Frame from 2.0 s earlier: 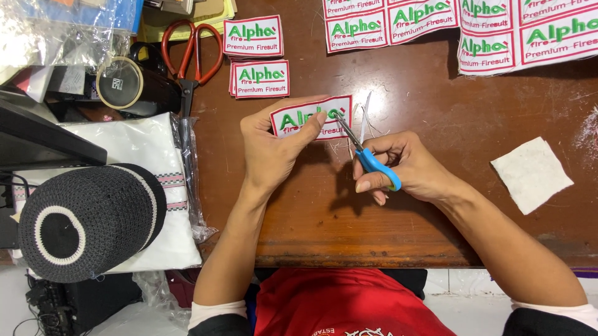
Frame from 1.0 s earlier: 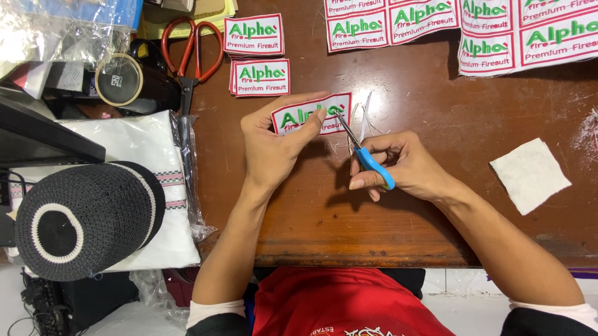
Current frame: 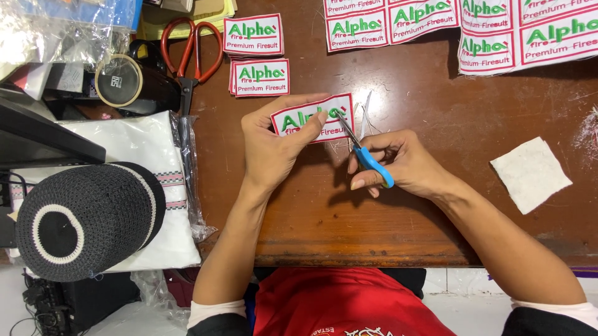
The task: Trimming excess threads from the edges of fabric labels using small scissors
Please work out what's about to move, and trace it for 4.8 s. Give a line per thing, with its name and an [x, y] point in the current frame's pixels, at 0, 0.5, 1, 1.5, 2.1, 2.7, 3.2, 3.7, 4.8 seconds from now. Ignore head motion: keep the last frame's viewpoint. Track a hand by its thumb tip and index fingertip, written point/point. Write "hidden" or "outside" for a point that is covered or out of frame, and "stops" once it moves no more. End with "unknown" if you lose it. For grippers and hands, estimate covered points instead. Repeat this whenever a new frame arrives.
white Alpha fabric label with red border: [313, 119] [314, 116] [316, 115] [318, 117] [317, 115] [320, 112] [324, 110] [363, 129] [366, 132]
small blue-handled scissors: [363, 153] [364, 154] [363, 153] [364, 151] [363, 151] [366, 148] [368, 147] [410, 111] [398, 116]
left hand: [328, 114]/[322, 94] [328, 113]/[321, 92] [326, 112]/[319, 92] [329, 116]/[324, 96] [326, 111]/[318, 88] [326, 105]/[318, 84] [324, 105]/[315, 74] [362, 131]/[359, 108] [357, 126]/[358, 123]
right hand: [350, 189]/[353, 173] [355, 193]/[356, 175] [354, 190]/[357, 177] [355, 188]/[359, 177] [353, 188]/[356, 174] [354, 186]/[359, 173] [355, 182]/[360, 169] [378, 126]/[384, 123] [374, 129]/[377, 125]

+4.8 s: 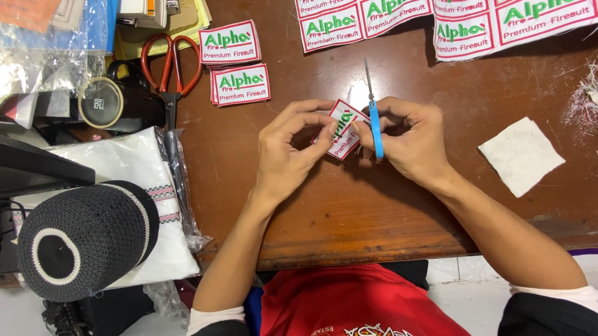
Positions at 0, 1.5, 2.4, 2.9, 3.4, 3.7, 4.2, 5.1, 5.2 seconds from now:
white Alpha fabric label with red border: [343, 130] [364, 102] [355, 112] [351, 118] [348, 125] [348, 125] [355, 122] [280, 92] [278, 93]
small blue-handled scissors: [374, 110] [418, 77] [407, 83] [401, 86] [394, 90] [395, 89] [409, 87] [348, 147] [347, 145]
left hand: [332, 124]/[333, 121] [297, 104]/[314, 93] [312, 106]/[315, 109] [310, 107]/[310, 101] [318, 120]/[316, 107] [310, 111]/[317, 104] [306, 104]/[345, 139] [311, 121]/[301, 108] [311, 121]/[301, 110]
right hand: [351, 126]/[354, 121] [382, 95]/[393, 100] [374, 105]/[382, 106] [370, 112]/[379, 109] [364, 117]/[372, 115] [366, 116]/[374, 116] [377, 112]/[381, 118] [334, 186]/[337, 166] [332, 186]/[336, 167]

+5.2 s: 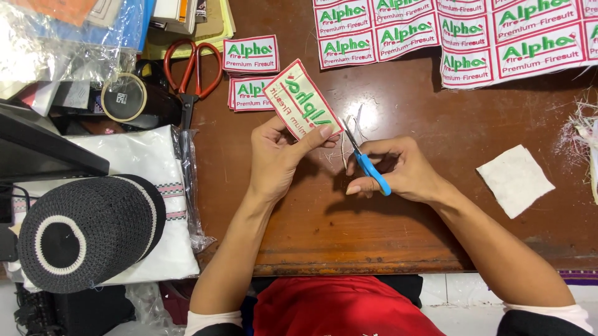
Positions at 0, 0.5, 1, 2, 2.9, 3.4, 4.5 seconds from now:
white Alpha fabric label with red border: [303, 103] [300, 103] [300, 103] [299, 102] [312, 101] [343, 148] [331, 129]
small blue-handled scissors: [362, 157] [359, 155] [359, 156] [359, 155] [404, 109] [382, 128] [376, 133]
left hand: [331, 131]/[322, 120] [333, 130]/[322, 121] [334, 132]/[321, 120] [333, 130]/[321, 119] [331, 129]/[333, 123] [341, 135]/[355, 117] [325, 118]/[325, 120]
right hand: [345, 194]/[349, 177] [344, 187]/[346, 170] [345, 190]/[347, 173] [344, 189]/[348, 173] [372, 126]/[376, 118] [360, 156]/[359, 147] [356, 157]/[359, 150]

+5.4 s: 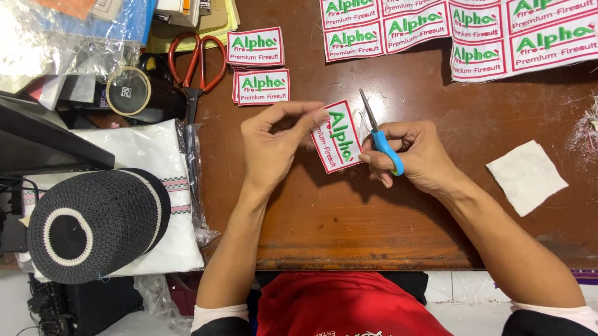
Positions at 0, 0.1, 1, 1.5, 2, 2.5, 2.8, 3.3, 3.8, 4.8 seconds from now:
white Alpha fabric label with red border: [335, 136] [333, 138] [362, 158] [363, 158] [361, 159] [336, 139] [332, 141] [332, 141] [331, 144] [328, 146]
small blue-handled scissors: [377, 134] [376, 135] [385, 127] [386, 126] [386, 125] [386, 137] [369, 160] stops
left hand: [325, 113]/[317, 103] [313, 104]/[311, 97] [345, 140]/[350, 134] [345, 140]/[350, 132] [349, 145]/[350, 136] [332, 128]/[333, 115] stops
right hand: [362, 160]/[364, 156] [362, 161]/[364, 157] [363, 150]/[374, 153] [365, 147]/[377, 153] [365, 146]/[374, 150] [368, 174]/[371, 159] [361, 201]/[362, 182] [361, 199]/[364, 182] [360, 196]/[363, 181] [360, 194]/[361, 180]

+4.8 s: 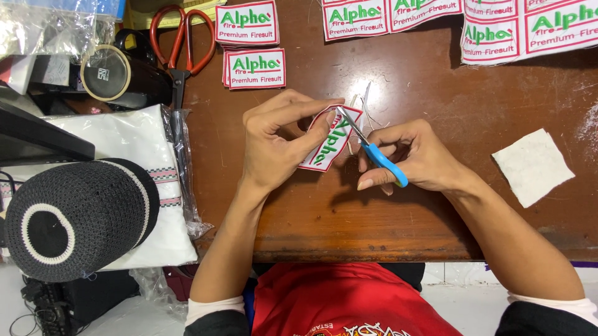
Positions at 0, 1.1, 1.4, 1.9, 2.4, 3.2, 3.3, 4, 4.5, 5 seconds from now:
white Alpha fabric label with red border: [329, 137] [352, 151] [355, 147] [360, 151] [371, 144] [370, 142] [370, 140] [370, 144] [371, 141] [365, 143]
small blue-handled scissors: [369, 147] [396, 113] [399, 113] [394, 119] [399, 116] [396, 114] [397, 113] [393, 114] [397, 110] [396, 109]
left hand: [334, 115]/[339, 100] [355, 128]/[357, 116] [354, 129]/[359, 123] [357, 130]/[362, 124] [361, 133]/[365, 129] [358, 129]/[360, 129] [362, 131]/[363, 128] [362, 127]/[366, 129] [361, 124]/[363, 124] [354, 114]/[350, 102]
right hand: [362, 187]/[363, 172] [364, 136]/[367, 127] [367, 136]/[369, 128] [370, 145]/[368, 132] [371, 141]/[371, 129] [372, 137]/[371, 129] [373, 137]/[372, 129] [371, 138]/[371, 130] [373, 133]/[372, 125] [375, 134]/[373, 126]

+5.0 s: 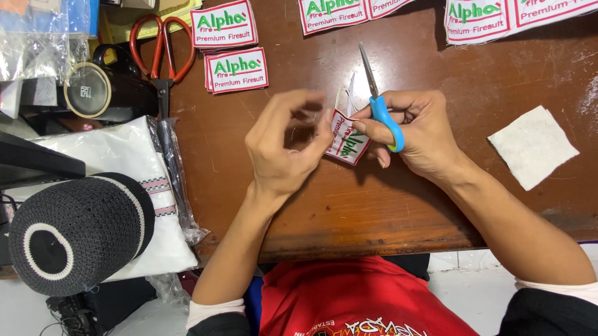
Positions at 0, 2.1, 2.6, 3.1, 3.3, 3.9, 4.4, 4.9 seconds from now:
white Alpha fabric label with red border: [348, 138] [342, 124] [343, 119] [318, 73] [306, 65] [309, 69] stops
small blue-handled scissors: [377, 100] [379, 88] [386, 81] [355, 120] [352, 125] stops
right hand: [357, 127]/[355, 119] [356, 111]/[387, 128] [359, 107]/[371, 114] [344, 162]/[351, 147] [340, 164]/[347, 156] [336, 165]/[345, 160] [338, 163]/[346, 159] [337, 160]/[342, 155]

